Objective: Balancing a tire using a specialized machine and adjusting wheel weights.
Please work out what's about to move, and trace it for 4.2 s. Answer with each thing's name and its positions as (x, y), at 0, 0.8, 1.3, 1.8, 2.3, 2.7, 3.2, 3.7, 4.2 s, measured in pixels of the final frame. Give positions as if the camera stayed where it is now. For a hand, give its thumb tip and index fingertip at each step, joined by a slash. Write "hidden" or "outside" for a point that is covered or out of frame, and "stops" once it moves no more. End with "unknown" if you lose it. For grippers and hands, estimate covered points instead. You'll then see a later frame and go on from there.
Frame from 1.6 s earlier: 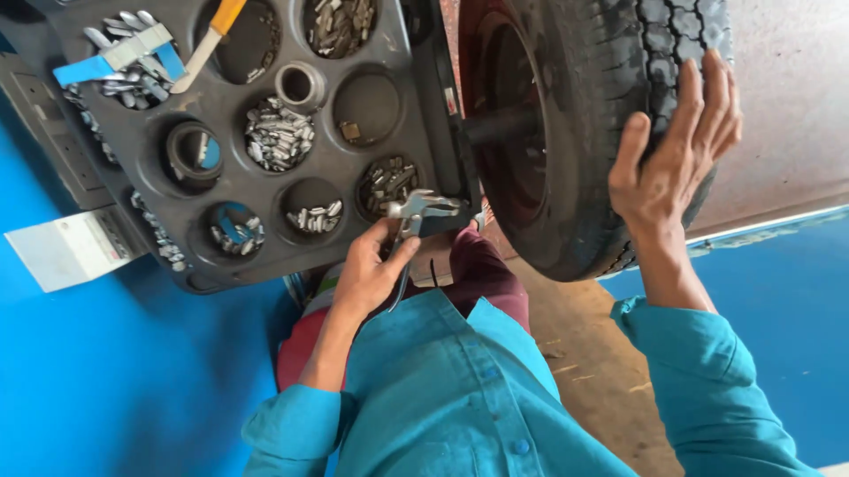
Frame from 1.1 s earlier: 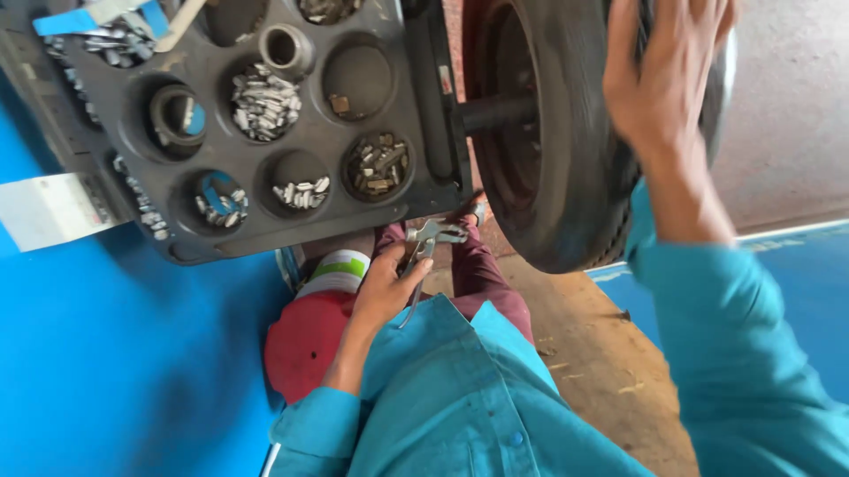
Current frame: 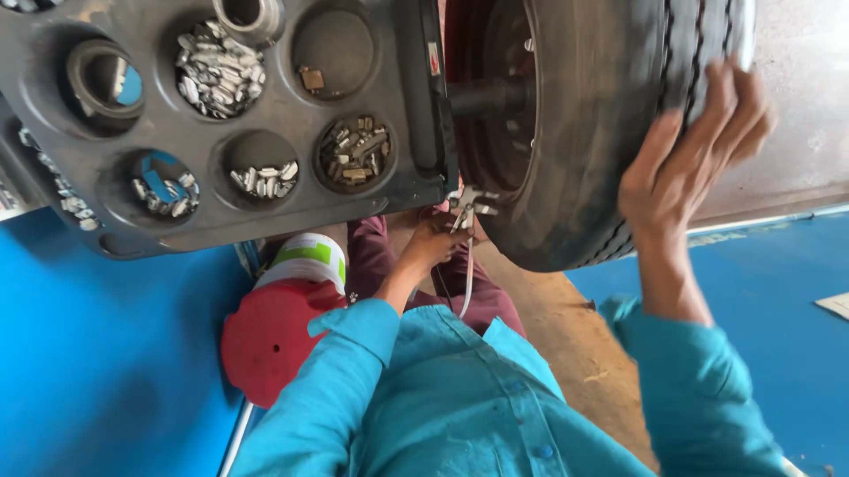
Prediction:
black tire on steel rim: (597, 93) (605, 107) (629, 107) (629, 107) (629, 107) (629, 107) (629, 107) (611, 61) (684, 15)
metal wheel weight pliers: (464, 223) (485, 217) (482, 225) (482, 213) (463, 273) (357, 265) (695, 271) (807, 173) (750, 146)
left hand: (470, 232)/(469, 230) (490, 224)/(491, 210) (495, 226)/(492, 229) (492, 214)/(489, 218) (462, 285)/(468, 271) (371, 258)/(390, 272) (773, 349)/(781, 262) (820, 146)/outside (836, 80)/outside
right hand: (668, 109)/(708, 61) (720, 51)/outside (615, 202)/(655, 192) (447, 258)/(440, 264) (443, 323)/(439, 331) (407, 334)/(364, 331) (632, 339)/(633, 332) (770, 227)/(781, 224) (735, 199)/(745, 197)

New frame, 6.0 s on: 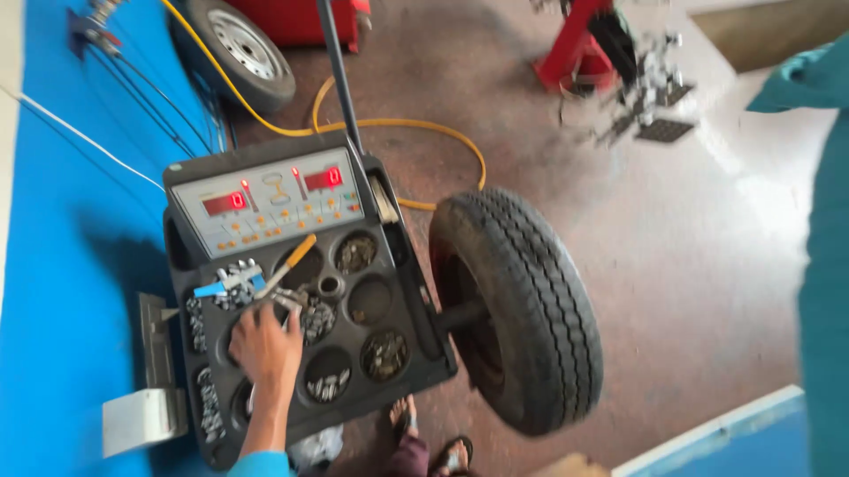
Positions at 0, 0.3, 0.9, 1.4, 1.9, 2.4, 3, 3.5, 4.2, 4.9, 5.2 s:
metal wheel weight pliers: (276, 315) hidden hidden hidden hidden hidden (472, 229) stops
dark gray wheel guard hood: hidden (767, 91) outside (846, 280) outside stops
left hand: (297, 315)/(273, 308) (403, 179)/(381, 144) outside outside outside outside (811, 321)/outside (832, 293)/outside (818, 320)/outside (815, 315)/outside (835, 286)/(848, 241)

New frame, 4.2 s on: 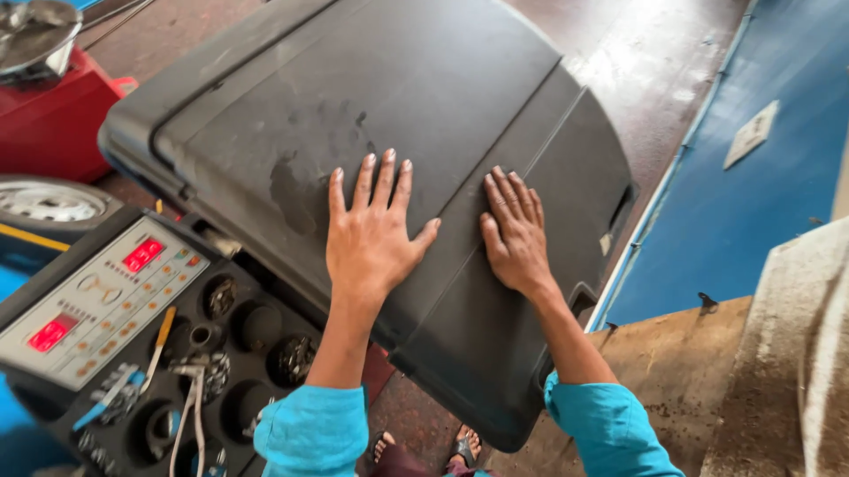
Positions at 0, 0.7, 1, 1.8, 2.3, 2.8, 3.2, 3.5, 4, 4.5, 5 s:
left hand: (435, 221)/(404, 160) (427, 222)/(396, 172) (411, 203)/(393, 178) (374, 201)/(368, 201) (377, 201)/(368, 193) (441, 223)/(401, 165) (470, 267)/(437, 210) (469, 267)/(438, 214) (464, 265)/(439, 216) (478, 276)/(470, 225) (468, 270)/(460, 235)
right hand: (486, 218)/(490, 178) (480, 217)/(486, 177) (481, 214)/(486, 176) (467, 226)/(471, 189) (485, 248)/(484, 210) (498, 251)/(500, 213) (511, 278)/(516, 240) (528, 307)/(533, 270) (524, 329)/(533, 283) (487, 338)/(507, 272) (522, 354)/(529, 306)

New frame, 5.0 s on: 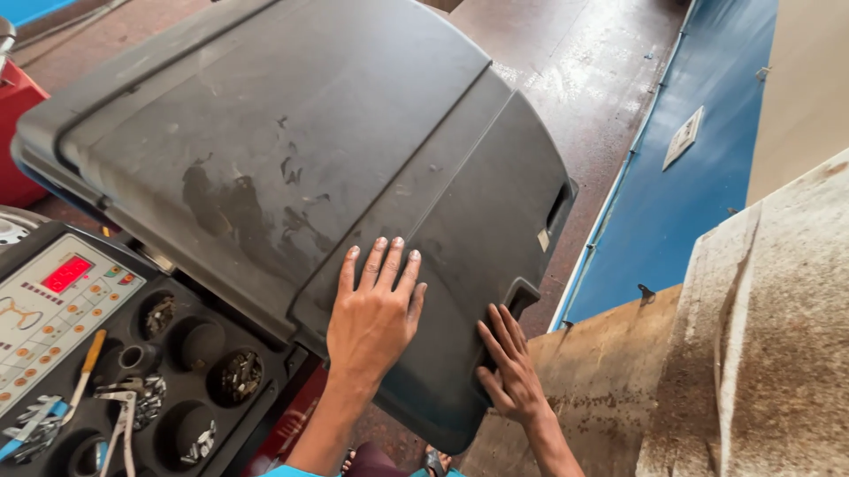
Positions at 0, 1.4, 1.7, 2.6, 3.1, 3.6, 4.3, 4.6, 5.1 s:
black tire on steel rim: hidden (195, 382) (195, 382) (195, 382) (264, 310) (285, 322) (274, 322) (282, 320) (289, 321)
left hand: (421, 286)/(413, 252) (402, 332)/(386, 282) (400, 328)/(382, 279) (250, 319)/(234, 314) (285, 298)/(261, 343) (361, 350)/(315, 387) (253, 311)/(237, 360) (270, 315)/(243, 362) (280, 320)/(249, 364)
right hand: (477, 370)/(481, 321) (468, 370)/(463, 328) (469, 370)/(463, 322) unknown

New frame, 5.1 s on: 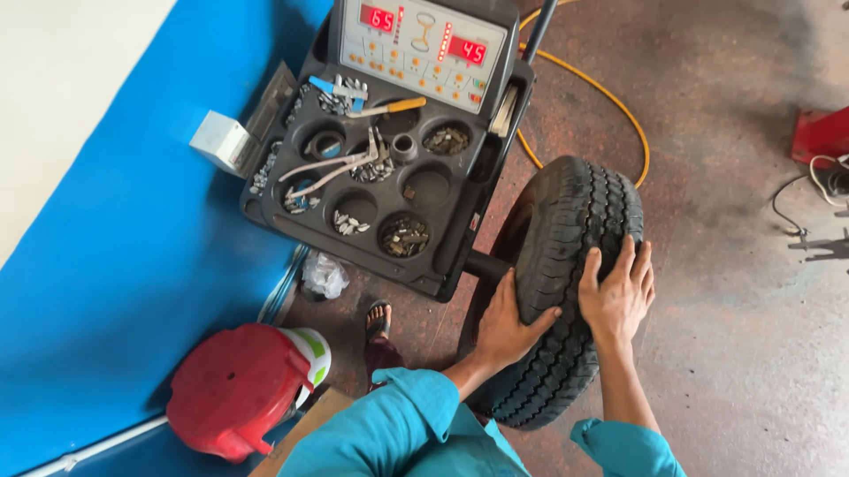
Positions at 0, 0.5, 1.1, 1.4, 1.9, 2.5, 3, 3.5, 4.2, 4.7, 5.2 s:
black tire on steel rim: (560, 291) (565, 291) (582, 319) stops
metal wheel weight pliers: (345, 163) (345, 163) (353, 171) (387, 202) (548, 310) (577, 340) (662, 405) (747, 466) (729, 463) (712, 453) (734, 444)
clip-on wheel weight: hidden hidden hidden hidden hidden (504, 252) (613, 317) (807, 403) (798, 395) (711, 386) (707, 383)
left hand: (556, 311)/(506, 265) (408, 222)/(403, 205) (365, 189)/(358, 175) (400, 235)/(389, 221) (446, 269)/(452, 262) (484, 253)/(493, 254) (584, 305)/(591, 300) (730, 378)/(722, 375) (708, 352)/(703, 345) (642, 350)/(633, 348) (639, 350)/(627, 351)
right hand: (594, 249)/(633, 233) (608, 260)/(649, 242) (496, 284)/(516, 257) (400, 295)/(416, 267) (503, 355)/(498, 353) (519, 375)/(515, 371) (569, 415)/(567, 405) (654, 470)/(666, 474) (656, 469)/(666, 469) (659, 463)/(666, 462) (688, 454)/(678, 440)

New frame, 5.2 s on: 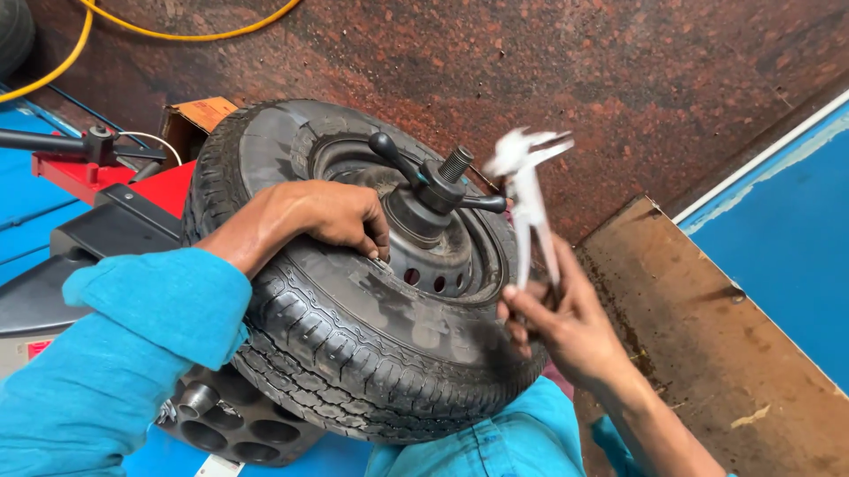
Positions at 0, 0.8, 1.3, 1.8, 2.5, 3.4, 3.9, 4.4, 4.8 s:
metal wheel weight pliers: (527, 205) (590, 151) (429, 286) (521, 152) (444, 225) (446, 216) (427, 283) (491, 193) (454, 220)
left hand: (370, 258)/(381, 256) (365, 245)/(368, 226) (361, 251)/(361, 231) (335, 214)/(334, 198) (326, 209)/(329, 200) (332, 237)/(338, 228) (357, 258)/(359, 258) (344, 236)/(350, 219) (444, 199)/(458, 159)
right hand: (512, 295)/(527, 237) (498, 294)/(500, 225) (556, 237)/(553, 188) (448, 356)/(432, 278) (494, 307)/(473, 253) (484, 284)/(490, 214) (477, 322)/(495, 253) (526, 285)/(544, 248) (507, 265)/(501, 250)

